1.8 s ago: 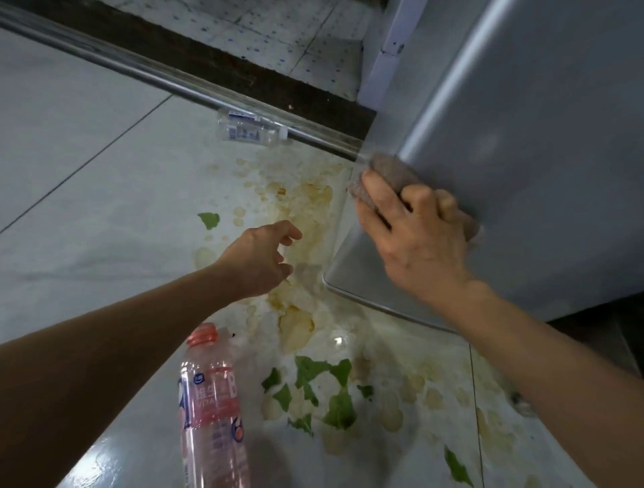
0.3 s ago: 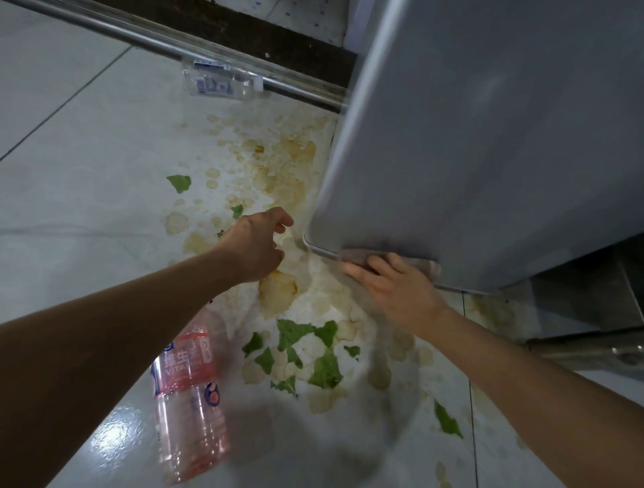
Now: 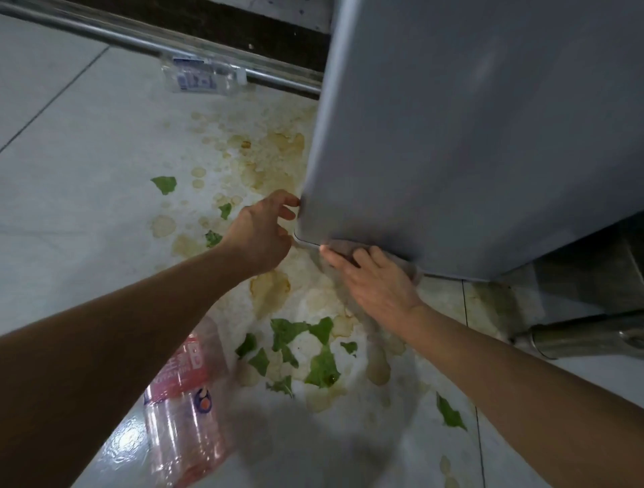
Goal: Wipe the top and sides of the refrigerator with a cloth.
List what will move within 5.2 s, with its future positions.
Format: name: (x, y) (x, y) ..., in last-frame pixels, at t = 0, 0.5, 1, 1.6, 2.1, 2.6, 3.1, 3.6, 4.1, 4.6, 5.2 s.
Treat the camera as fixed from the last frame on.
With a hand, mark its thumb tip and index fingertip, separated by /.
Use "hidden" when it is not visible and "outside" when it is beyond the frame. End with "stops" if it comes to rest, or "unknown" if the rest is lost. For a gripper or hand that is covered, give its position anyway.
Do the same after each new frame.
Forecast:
brownish-pink cleaning cloth: (370, 255) (461, 275) (396, 248) (460, 260) (633, 204) (478, 282) (404, 269) (449, 281) (517, 265) outside outside
left hand: (285, 234)/(298, 202) (313, 213)/(299, 205) (315, 241)/(316, 218) (438, 226)/(456, 220) (465, 205)/(516, 195) (480, 220)/(492, 212) (452, 231)/(455, 220) (454, 220)/(445, 214) (602, 170)/(587, 164) outside unknown
right hand: (358, 276)/(337, 261) (468, 305)/(427, 286) (414, 265)/(388, 255) (470, 263)/(482, 256) (634, 202)/outside (492, 283)/(505, 256) (420, 266)/(439, 270) (471, 278)/(478, 279) (538, 258)/(551, 229) outside unknown

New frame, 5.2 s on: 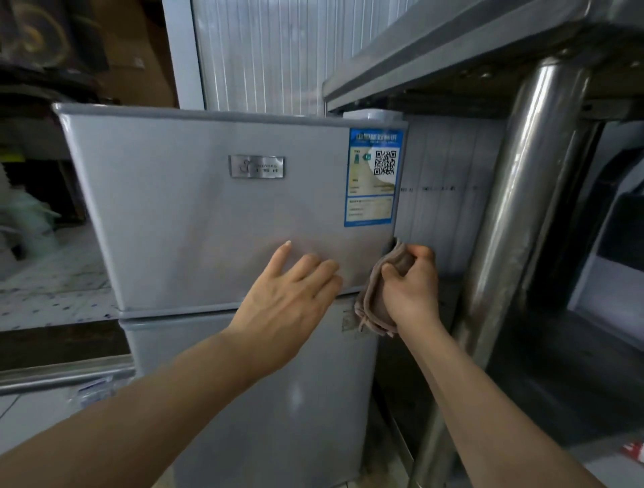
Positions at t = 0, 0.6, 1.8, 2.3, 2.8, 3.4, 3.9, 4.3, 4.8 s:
brownish-pink cleaning cloth: (380, 288) (397, 183) (382, 234) (304, 380) (132, 407) outside outside outside outside
left hand: (302, 306)/(327, 278) (259, 193)/(294, 123) (270, 298)/(300, 266) (193, 384)/(228, 339) (31, 452)/(68, 386) outside outside outside outside/(2, 25)
right hand: (387, 260)/(399, 244) (418, 149)/(428, 134) (388, 224)/(401, 188) (295, 385)/(302, 347) (131, 420)/(126, 376) outside outside outside outside

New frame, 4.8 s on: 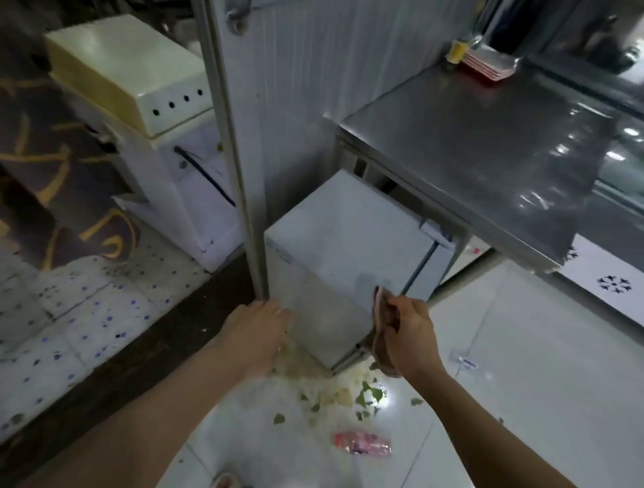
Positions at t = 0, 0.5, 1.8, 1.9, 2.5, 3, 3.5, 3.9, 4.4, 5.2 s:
brownish-pink cleaning cloth: (383, 327) (385, 329) (378, 327) (367, 334) (324, 305) (305, 278) (287, 263) (279, 242) (271, 234) (300, 289)
left hand: (280, 333)/(292, 314) (311, 326)/(332, 304) (327, 297)/(335, 283) (324, 296)/(333, 282) (287, 266)/(292, 245) (269, 247)/(272, 228) (261, 243)/(268, 230) (246, 245)/(247, 229) (244, 251)/(245, 235) (271, 277)/(273, 259)
right hand: (394, 322)/(388, 299) (393, 338)/(394, 308) (371, 333)/(369, 328) (358, 338)/(359, 333) (319, 315)/(317, 304) (303, 291)/(299, 278) (288, 279)/(282, 263) (279, 254)/(272, 236) (271, 249)/(265, 232) (300, 305)/(295, 290)

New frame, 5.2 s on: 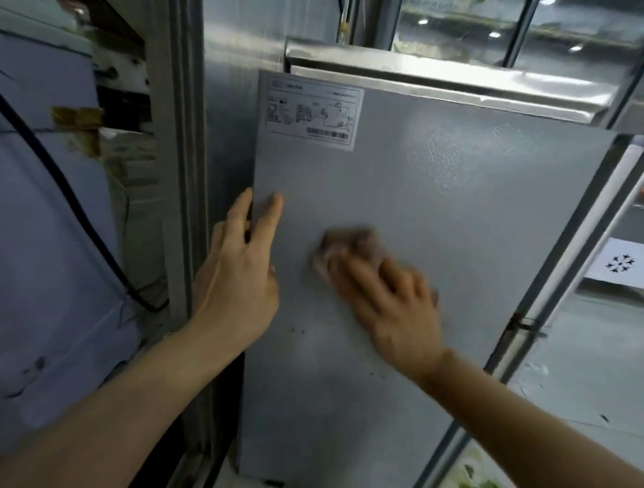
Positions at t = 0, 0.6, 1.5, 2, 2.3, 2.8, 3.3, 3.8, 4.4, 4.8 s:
brownish-pink cleaning cloth: (350, 254) (442, 256) (480, 367) (436, 330) (379, 355) (314, 374) (275, 356) (258, 257) (275, 342) (310, 406)
left hand: (266, 268)/(272, 193) (334, 306)/(370, 233) (330, 303)/(362, 234) (278, 340)/(313, 276) (265, 339)/(303, 278) (249, 354)/(268, 286) (218, 359)/(229, 297) (198, 358)/(199, 304) (214, 386)/(221, 332) (252, 391)/(273, 345)
right hand: (361, 297)/(338, 263) (459, 295)/(433, 260) (476, 398)/(478, 359) (423, 361)/(427, 328) (393, 379)/(373, 348) (341, 400)/(310, 377) (298, 375)/(270, 354) (267, 287)/(242, 259) (294, 359)/(264, 346) (333, 418)/(311, 411)

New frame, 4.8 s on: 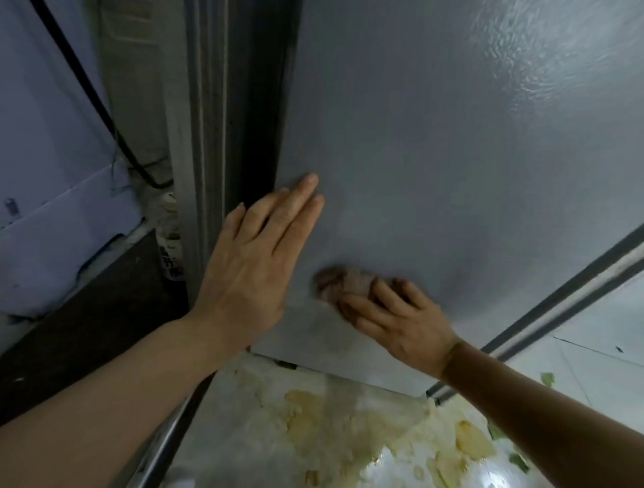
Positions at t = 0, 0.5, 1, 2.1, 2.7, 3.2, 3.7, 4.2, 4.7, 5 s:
brownish-pink cleaning cloth: (344, 287) (488, 213) (574, 231) (437, 348) (380, 331) (374, 279) (326, 281) (278, 275) (249, 333) (280, 354)
left hand: (278, 253)/(312, 194) (353, 274)/(396, 209) (381, 287)/(435, 227) (336, 318)/(395, 278) (279, 333)/(324, 277) (247, 334)/(285, 273) (227, 335)/(259, 273) (207, 356)/(211, 290) (205, 374)/(212, 320) (212, 375)/(220, 323)
right hand: (370, 303)/(346, 291) (491, 242)/(482, 217) (569, 270)/(572, 233) (451, 369)/(430, 350) (398, 357)/(373, 337) (387, 304)/(367, 278) (344, 302)/(325, 283) (305, 298)/(276, 277) (271, 366)/(242, 345) (321, 384)/(284, 366)

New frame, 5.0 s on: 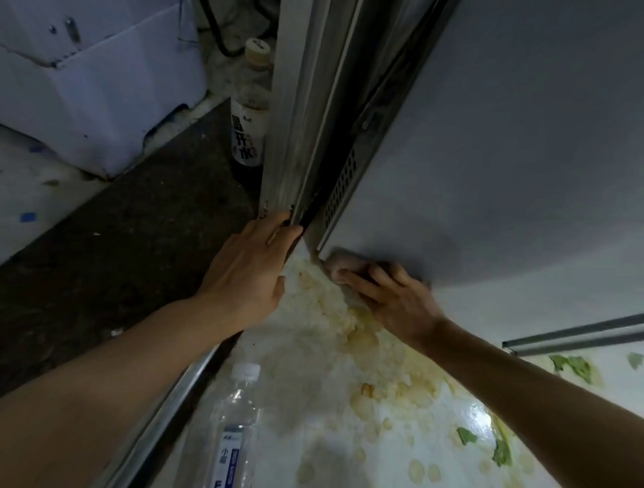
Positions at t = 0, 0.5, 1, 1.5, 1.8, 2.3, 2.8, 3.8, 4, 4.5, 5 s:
brownish-pink cleaning cloth: (348, 268) (318, 248) (433, 308) (437, 275) (481, 297) (428, 311) (557, 411) (532, 343) (587, 336) outside outside
left hand: (286, 272)/(299, 219) (290, 271)/(305, 215) (339, 281)/(347, 196) (333, 272)/(354, 204) (351, 285)/(411, 245) (351, 288)/(405, 239) (420, 315)/(487, 285) (565, 320)/(591, 294) outside unknown
right hand: (389, 307)/(352, 281) (330, 284)/(306, 260) (490, 347)/(446, 321) (472, 301)/(440, 279) (508, 327)/(477, 299) (489, 356)/(436, 326) (559, 418)/(560, 392) (536, 346)/(563, 341) (596, 335)/(625, 330) outside unknown

